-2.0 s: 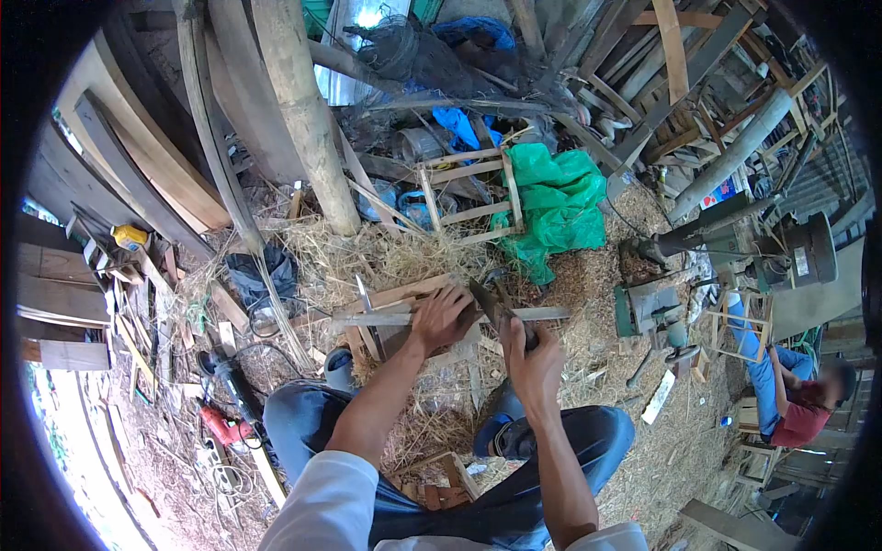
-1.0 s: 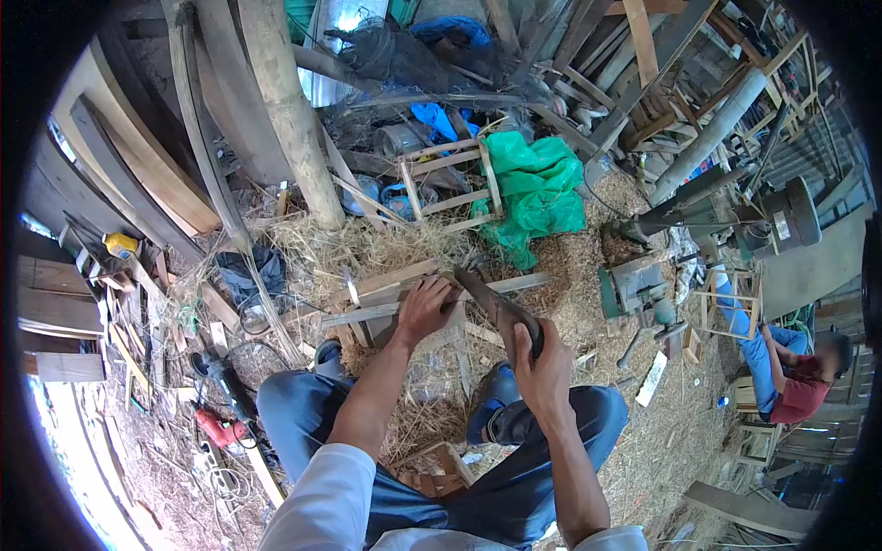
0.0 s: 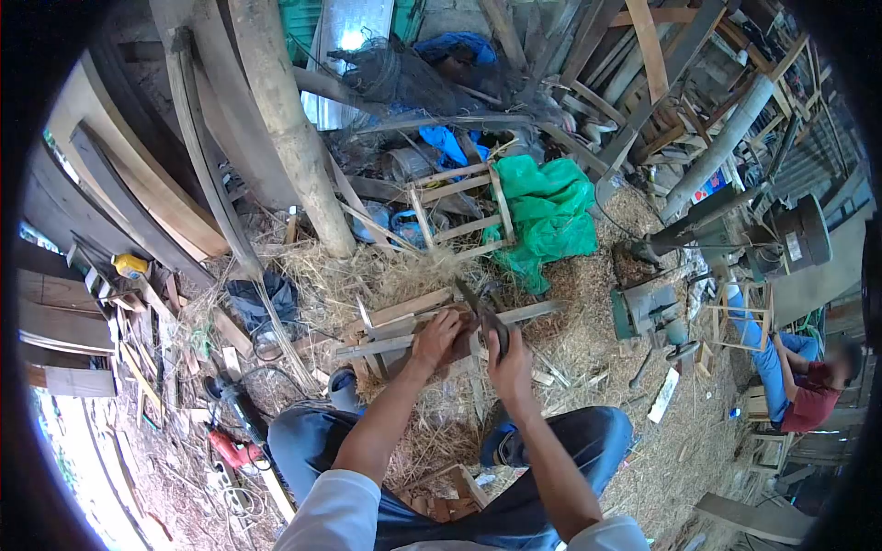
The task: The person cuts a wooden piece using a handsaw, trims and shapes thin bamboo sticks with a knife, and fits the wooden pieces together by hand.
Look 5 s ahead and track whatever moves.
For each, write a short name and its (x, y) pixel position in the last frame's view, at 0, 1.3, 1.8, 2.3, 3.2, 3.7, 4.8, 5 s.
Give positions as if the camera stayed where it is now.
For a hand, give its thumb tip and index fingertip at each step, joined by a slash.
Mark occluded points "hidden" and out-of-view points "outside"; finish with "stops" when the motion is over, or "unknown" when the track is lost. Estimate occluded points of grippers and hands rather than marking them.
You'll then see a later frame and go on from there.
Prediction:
handsaw: (484, 313) (495, 336) (490, 312) (490, 333) (497, 327) (494, 319) (471, 305) (483, 317)
right hand: (494, 333)/(504, 332) (506, 385)/(520, 372) (502, 310)/(519, 316) (499, 382)/(508, 376) (515, 376)/(516, 372) (512, 327)/(524, 329) (484, 304)/(496, 310) (500, 329)/(509, 332)

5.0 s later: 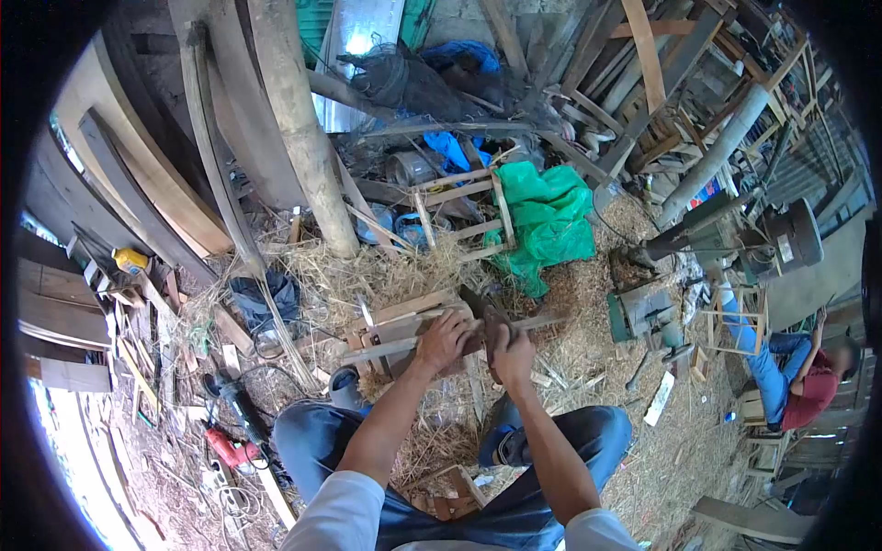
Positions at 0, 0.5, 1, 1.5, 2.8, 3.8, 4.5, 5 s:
handsaw: (485, 317) (530, 328) (554, 341) (543, 336) stops
long grey wooden strip: (404, 343) (410, 345) (430, 350) (469, 386) (482, 402) stops
short wooden strip piece: hidden (523, 348) (523, 348) (537, 353) (347, 314) (294, 337) (304, 326) (295, 330)
black-handled knife: (368, 318) (368, 318) (368, 318) (368, 318) (368, 318) (370, 357) stops
left hand: (466, 335)/(468, 321) (473, 335)/(471, 322) (511, 335)/(505, 325) (551, 351)/(545, 347) (325, 297)/(317, 282) (268, 329)/(254, 302) (278, 307)/(273, 289) (273, 314)/(266, 299)
right hand: (503, 326)/(511, 331) (556, 334)/(565, 334) (583, 362)/(582, 360) (551, 357)/(545, 350) (386, 341)/(389, 328) (356, 345)/(362, 325) stops

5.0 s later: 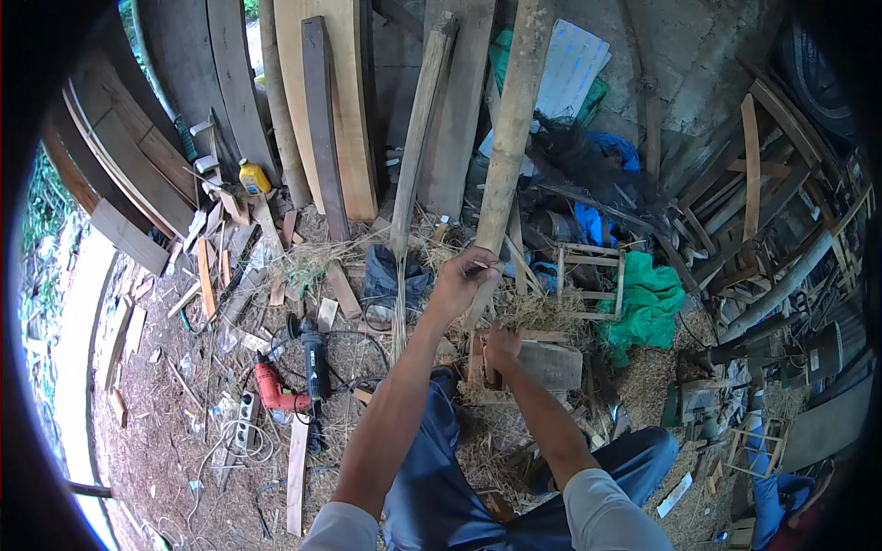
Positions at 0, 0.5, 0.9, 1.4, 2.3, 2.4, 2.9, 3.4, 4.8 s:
short wooden strip piece: (480, 302) (479, 299) (487, 300) (519, 316) (594, 335) (599, 341) (596, 365) (607, 361) (617, 364)
black-handled knife: (489, 365) (496, 356) (499, 333) (573, 355) (660, 358) (667, 356) (635, 356) (639, 366) (644, 347)
left hand: (495, 276)/(493, 262) (495, 274)/(494, 260) (503, 267)/(504, 252) (520, 276)/(521, 262) (534, 302)/(538, 297) (545, 315)/(546, 312) (585, 366)/(593, 333) (600, 356)/(601, 344) (615, 366)/(612, 360)
right hand: (489, 348)/(498, 327) (490, 331)/(509, 324) (495, 320)/(499, 320) (576, 326)/(576, 325) (639, 349)/(627, 344) (641, 347)/(632, 344) (608, 360)/(618, 355) (632, 348)/(621, 337) (614, 363)/(621, 352)

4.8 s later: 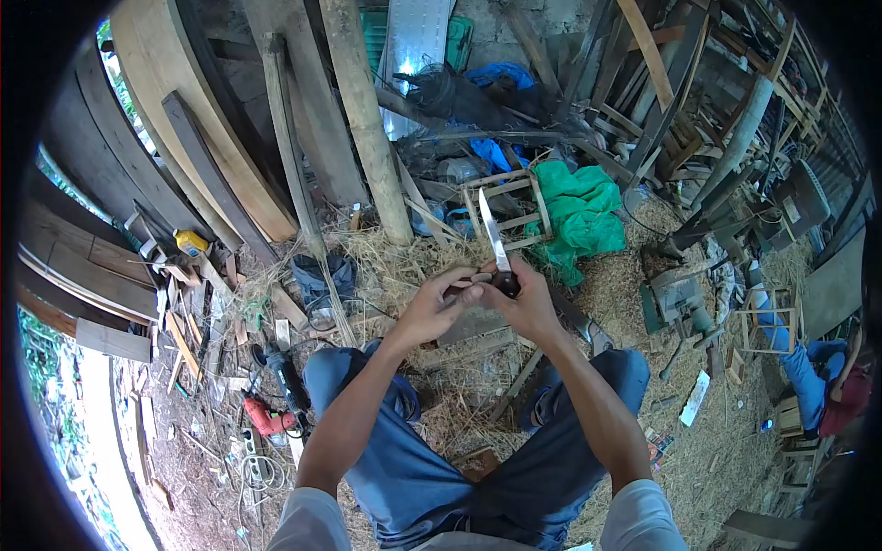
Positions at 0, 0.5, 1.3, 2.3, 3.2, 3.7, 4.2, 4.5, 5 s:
short wooden strip piece: (469, 285) (459, 288) (455, 295) (471, 304) (465, 306) (467, 296) (479, 296) stops
black-handled knife: (499, 256) (493, 258) (469, 280) (479, 328) (484, 283) (480, 284) (470, 269) (474, 280) (473, 283)
left hand: (478, 288)/(482, 282) (442, 265)/(446, 257) (442, 289)/(442, 277) (456, 304)/(457, 292) (469, 302)/(463, 288) (474, 298)/(469, 282) (476, 294)/(480, 281) stops
right hand: (481, 285)/(487, 270) (496, 277)/(494, 272) (469, 292)/(477, 298) (487, 346)/(490, 350) (486, 308)/(493, 313) (482, 306)/(485, 310) (488, 305)/(497, 304) (490, 311)/(497, 312) (492, 317)/(497, 312)

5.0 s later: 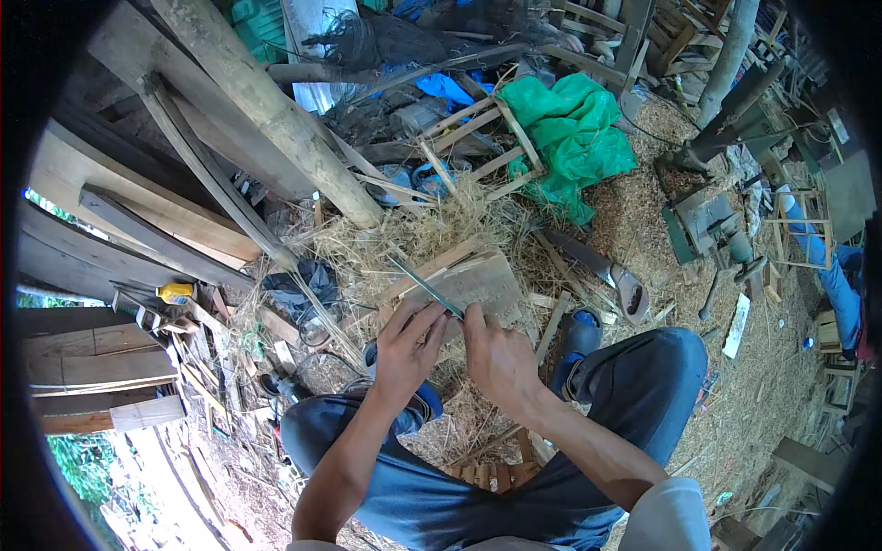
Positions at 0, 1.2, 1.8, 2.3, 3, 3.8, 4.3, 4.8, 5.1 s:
short wooden strip piece: (452, 324) hidden hidden (450, 270) (433, 320) (432, 313) (391, 357) (402, 358) (415, 331)
black-handled knife: (438, 295) hidden hidden (449, 264) (403, 295) (422, 285) (378, 319) (365, 312) (397, 315)
thick brown wooden stick: (562, 267) (562, 267) (562, 267) (562, 267) (562, 267) (558, 260) (546, 267) (443, 314) (456, 300)
left hand: (441, 322)/(441, 309) (497, 260)/(494, 199) (526, 240)/(525, 152) (451, 261)/(425, 247) (403, 298)/(398, 287) (425, 293)/(422, 274) (381, 338)/(378, 318) (383, 333)/(373, 308) (410, 327)/(397, 309)
right hand: (474, 335)/(479, 328) (458, 339)/(472, 333) (461, 326)/(469, 316) (464, 339)/(473, 324) (536, 302)/(545, 298) (545, 259)/(554, 250) (521, 302)/(539, 294) (421, 342)/(441, 329) (428, 324)/(447, 308)

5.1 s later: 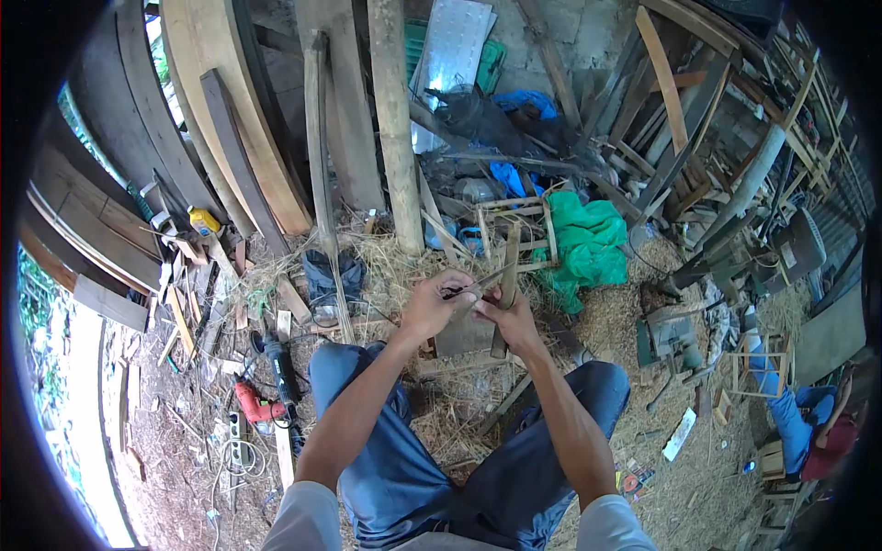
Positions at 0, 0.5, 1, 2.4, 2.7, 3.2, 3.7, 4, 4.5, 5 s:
short wooden strip piece: (471, 303) (467, 308) (462, 318) (461, 317) (460, 319) stops
black-handled knife: (469, 287) (458, 278) (452, 296) (452, 296) (457, 298) (451, 303) (452, 308) (455, 308) (452, 310) (442, 314)
thick brown wooden stick: (507, 289) (496, 296) (495, 297) (522, 293) (507, 307) (491, 316) (487, 318) (488, 325) (495, 326) (511, 309)
left hand: (474, 296)/(469, 283) (471, 293)/(471, 290) (443, 313)/(446, 304) (446, 310)/(446, 304) (445, 318)/(444, 308) (443, 328)/(438, 321) (439, 329)/(433, 324) (442, 326)/(437, 320) (443, 322)/(438, 312) (436, 325)/(422, 316)
right hand: (480, 303)/(494, 298) (473, 315)/(487, 314) (473, 311)/(485, 313) (505, 305)/(513, 309) (513, 329)/(524, 331) (500, 350)/(510, 344) (497, 347)/(509, 352) (496, 349)/(509, 354) (501, 354)/(513, 357) (506, 340)/(515, 344)

